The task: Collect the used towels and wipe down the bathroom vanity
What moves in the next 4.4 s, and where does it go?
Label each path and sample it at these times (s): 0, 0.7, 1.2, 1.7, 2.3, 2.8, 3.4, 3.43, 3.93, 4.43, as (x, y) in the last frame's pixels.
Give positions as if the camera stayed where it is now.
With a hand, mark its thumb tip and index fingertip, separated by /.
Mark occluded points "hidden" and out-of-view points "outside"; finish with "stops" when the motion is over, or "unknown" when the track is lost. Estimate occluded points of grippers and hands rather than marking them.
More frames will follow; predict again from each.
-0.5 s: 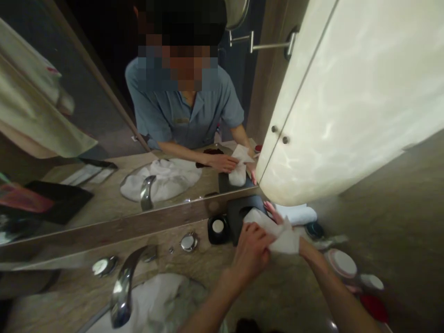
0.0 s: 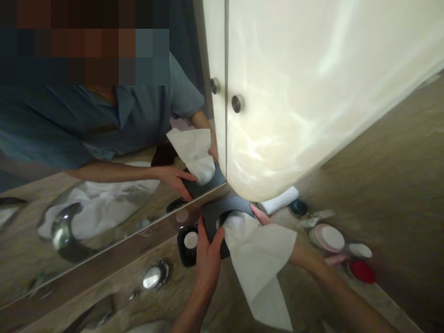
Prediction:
dark tissue box with white tissue: (229, 220) (243, 214) (248, 216) stops
black soap dish with round white soap: (189, 243) (189, 243) (214, 230) (212, 237) (178, 314) (209, 242) (216, 240) stops
dark brown cleaning cloth: outside outside (269, 293) outside (170, 268) (210, 326) (129, 316) (125, 321) outside hidden
left hand: (219, 224)/(203, 214) (211, 222)/(206, 212) (219, 238)/(211, 222) (200, 253)/(201, 249) outside (201, 257)/(205, 253) outside outside outside outside
right hand: (254, 233)/(251, 204) (269, 210)/(266, 195) (272, 290)/(282, 262) (228, 318)/(224, 296) (175, 270)/(163, 267) outside/(223, 320) (143, 287)/(144, 264) (142, 291)/(140, 270) outside outside

